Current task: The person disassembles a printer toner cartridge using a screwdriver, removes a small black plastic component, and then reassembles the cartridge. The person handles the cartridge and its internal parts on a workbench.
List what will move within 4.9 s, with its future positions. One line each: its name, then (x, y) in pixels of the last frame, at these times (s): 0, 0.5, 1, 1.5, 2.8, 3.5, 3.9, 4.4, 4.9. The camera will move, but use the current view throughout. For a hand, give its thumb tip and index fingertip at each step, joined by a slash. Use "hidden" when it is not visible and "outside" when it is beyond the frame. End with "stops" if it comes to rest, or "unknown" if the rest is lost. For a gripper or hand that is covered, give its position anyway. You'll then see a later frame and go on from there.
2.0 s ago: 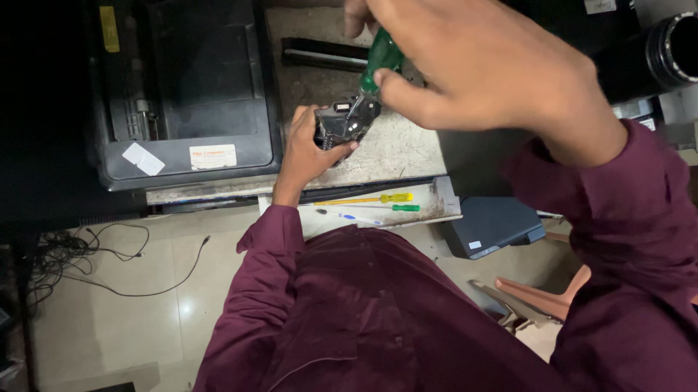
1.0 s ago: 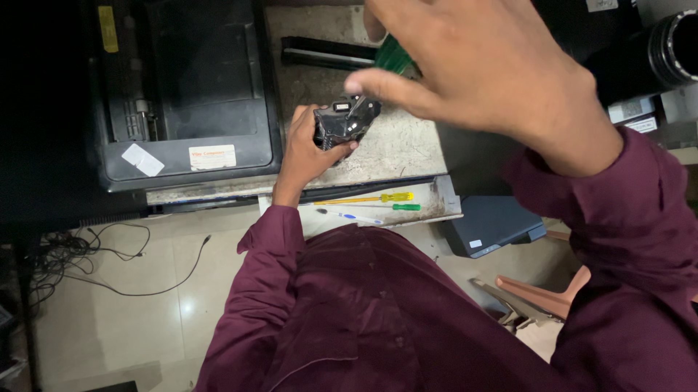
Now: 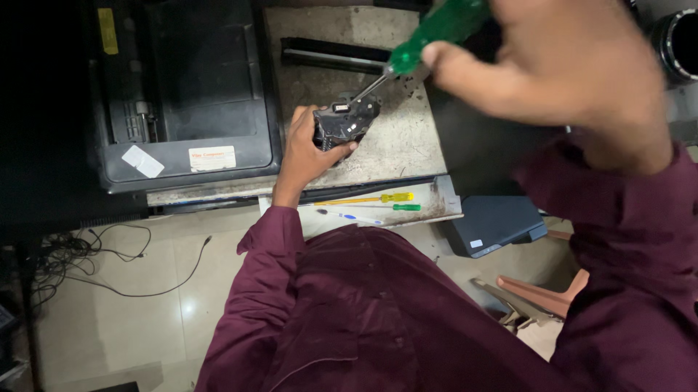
black toner cartridge with green drum: (345, 124) (347, 125) (348, 125) (346, 124) (346, 123) (347, 123) (364, 166) (376, 188) (394, 159)
large green-handled screwdriver: (406, 59) (526, 42) (556, 79) (481, 110) (450, 111) (445, 128) (448, 113) stops
small black plastic end cap: hidden hidden hidden hidden hidden hidden hidden (359, 133) (409, 91)
left hand: (355, 147)/(330, 114) (357, 148)/(332, 114) (356, 149)/(332, 115) (356, 149)/(331, 120) (356, 150)/(330, 115) (357, 149)/(332, 115) (362, 180)/(344, 159) (361, 231)/(368, 212) (374, 189)/(392, 155)
right hand: (453, 68)/(479, 31) (567, 54)/(590, 47) (606, 98)/(647, 80) (481, 138)/(499, 135) (440, 144)/(450, 140) (417, 174)/(427, 161) (374, 171)/(350, 179) (379, 170)/(369, 168) (406, 154)/(390, 146)

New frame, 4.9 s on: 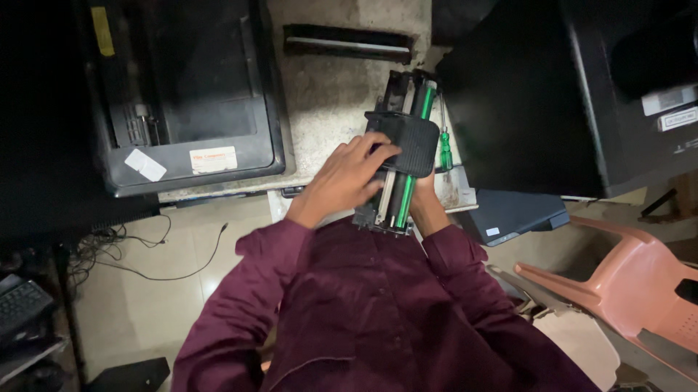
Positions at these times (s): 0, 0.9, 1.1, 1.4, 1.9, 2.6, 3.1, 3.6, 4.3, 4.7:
black toner cartridge with green drum: (399, 152) (395, 140) (394, 139) (397, 146) (399, 150) (396, 151) (399, 153) (402, 154) (395, 154) (385, 155)
small black plastic end cap: (414, 78) (452, 81) (470, 107) (475, 118) (477, 120) (474, 120) (480, 123) (483, 124) (476, 125) (476, 136)
left hand: (376, 187)/(394, 152) (321, 166)/(342, 163) (313, 170)/(317, 155) (315, 172)/(318, 165) (321, 178)/(320, 170) (320, 183)/(320, 177) (318, 181)/(320, 172) (321, 183)/(324, 172) (312, 177)/(312, 169) (323, 185)/(305, 156)
right hand: (414, 145)/(397, 136) (427, 131)/(404, 123) (417, 142)/(402, 126) (419, 151)/(409, 132) (419, 154)/(412, 133) (417, 154)/(409, 136) (417, 156)/(408, 139) (420, 160)/(407, 141) (411, 156)/(403, 144) (428, 162)/(406, 143)

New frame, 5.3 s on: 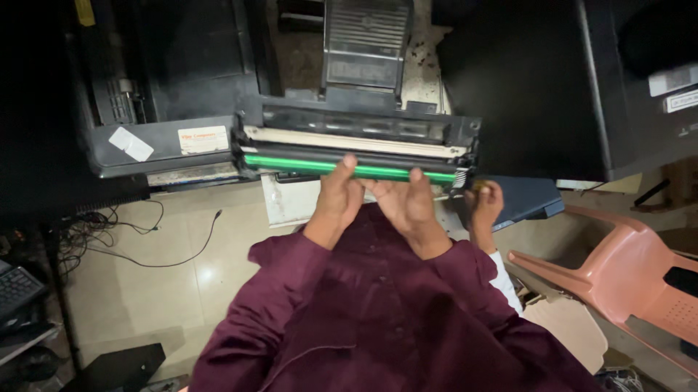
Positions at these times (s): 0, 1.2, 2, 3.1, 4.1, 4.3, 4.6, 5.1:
black toner cartridge with green drum: (358, 139) (265, 104) (266, 102) (270, 103) (255, 101) (250, 97) (252, 97) (248, 103)
small black plastic end cap: (473, 155) (388, 184) (388, 185) (391, 183) (389, 184) (389, 182) (390, 182) (394, 186)
left hand: (350, 159)/(354, 142) (247, 111)/(257, 88) (249, 108)/(265, 85) (250, 103)/(264, 86) (245, 105)/(257, 94) (244, 103)/(258, 85) (237, 102)/(248, 85) (216, 96)/(227, 77)
right hand: (414, 169)/(390, 140) (402, 169)/(394, 154) (397, 173)/(391, 154) (401, 175)/(395, 157) (384, 197)/(392, 147) (385, 196)/(392, 147) (386, 198)/(396, 148) (393, 200)/(397, 147)

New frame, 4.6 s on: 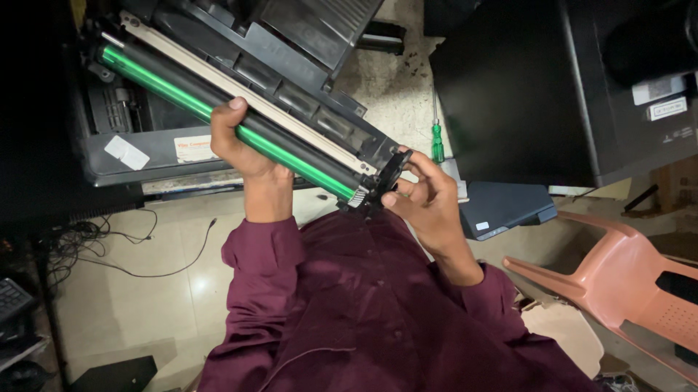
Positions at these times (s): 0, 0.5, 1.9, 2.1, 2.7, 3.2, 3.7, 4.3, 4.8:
black toner cartridge with green drum: (251, 98) (248, 104) (251, 115) stops
small black plastic end cap: (387, 181) (391, 184) (411, 165) (420, 168) (425, 169) (415, 162) (418, 151) (427, 156) (416, 152)
left hand: (236, 103)/(248, 87) (217, 98)/(227, 80) (188, 91)/(211, 64) (189, 92)/(215, 65) stops
right hand: (384, 196)/(393, 147) (390, 197)/(394, 146) (448, 153)/(421, 154) (456, 153)/(431, 158) (465, 159)/(426, 140) (450, 150)/(403, 145) (456, 148)/(417, 132) (462, 144)/(415, 146) (447, 158)/(412, 138)

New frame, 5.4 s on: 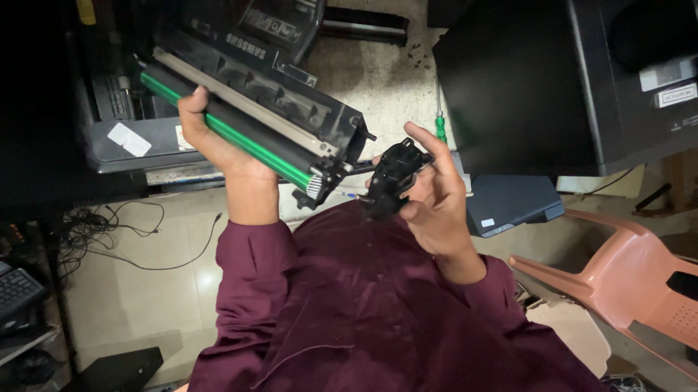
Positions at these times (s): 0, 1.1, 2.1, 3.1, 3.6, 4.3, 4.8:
black toner cartridge with green drum: (254, 109) (218, 112) (229, 128) (287, 124) (296, 129) (368, 121) (389, 147)
small black plastic end cap: (395, 176) (387, 166) (425, 115) (425, 95) (425, 95) (425, 95) hidden
left hand: (197, 92)/(218, 64) (188, 122)/(201, 92) (204, 142)/(212, 110) (284, 138)/(288, 133) (303, 144)/(309, 133) (318, 180)/(318, 122) (289, 146)/(294, 111)
right hand: (411, 208)/(406, 131) (391, 185)/(396, 125) (422, 125)/(427, 118) (415, 130)/(404, 92) (390, 136)/(393, 121) (432, 141)/(419, 122) (465, 153)/(473, 141)

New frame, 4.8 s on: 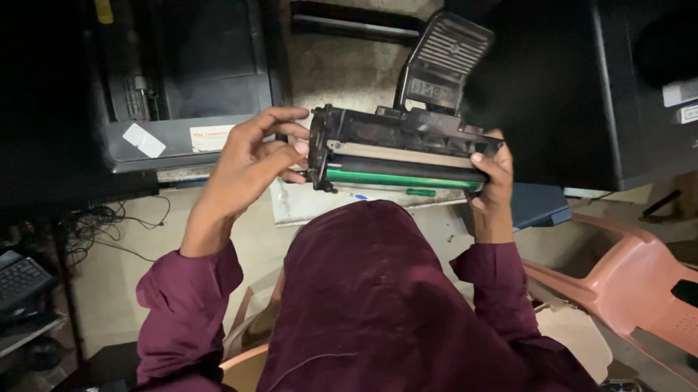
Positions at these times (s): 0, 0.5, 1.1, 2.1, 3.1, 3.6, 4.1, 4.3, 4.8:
black toner cartridge with green drum: (401, 150) (409, 160) (407, 164) (409, 163) (415, 169) (419, 169) (422, 168) (424, 167) (429, 166)
left hand: (303, 149)/(308, 113) (313, 171)/(311, 125) (313, 159)/(313, 135) (316, 185)/(313, 134) (321, 167)/(323, 140) (324, 168)/(327, 141) (326, 168)/(323, 144) (327, 164)/(322, 140) (334, 201)/(328, 143)
right hand: (475, 158)/(483, 145) (485, 160)/(495, 148) (482, 163)/(491, 147) (483, 158)/(493, 146) (492, 161)/(500, 146) (496, 161)/(504, 145) (499, 159)/(509, 144) (501, 158)/(511, 143) (507, 158)/(516, 142)

